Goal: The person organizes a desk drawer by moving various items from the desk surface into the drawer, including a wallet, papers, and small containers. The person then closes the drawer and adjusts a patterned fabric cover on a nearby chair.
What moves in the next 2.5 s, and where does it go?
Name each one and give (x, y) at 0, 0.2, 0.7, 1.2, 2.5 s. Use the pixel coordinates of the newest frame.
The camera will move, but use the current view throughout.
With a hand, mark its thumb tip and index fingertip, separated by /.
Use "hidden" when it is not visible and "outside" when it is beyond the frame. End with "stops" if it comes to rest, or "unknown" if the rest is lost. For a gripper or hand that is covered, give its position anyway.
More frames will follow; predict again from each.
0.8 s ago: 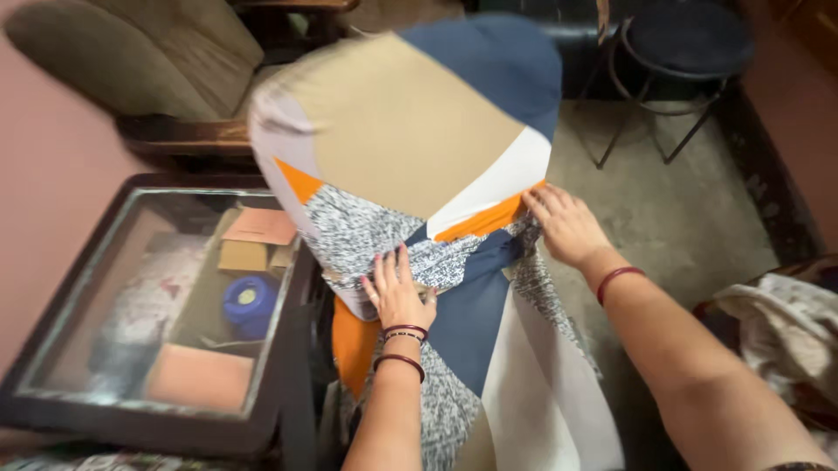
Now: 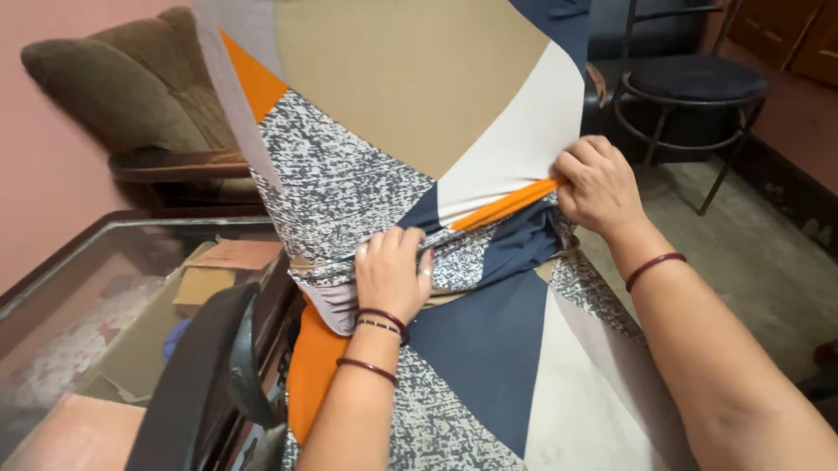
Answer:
geometric patterned chair cover: (419, 164) (420, 157) (409, 147) (413, 151) (418, 151)
left hand: (430, 253)/(420, 239) (406, 253)/(383, 241) (290, 243)/(295, 253) (293, 254)/(299, 274) (297, 252)/(302, 256)
right hand: (564, 180)/(560, 172) (561, 176)/(562, 168) (561, 135)/(540, 137) (569, 130)/(565, 151) (577, 164)/(571, 159)

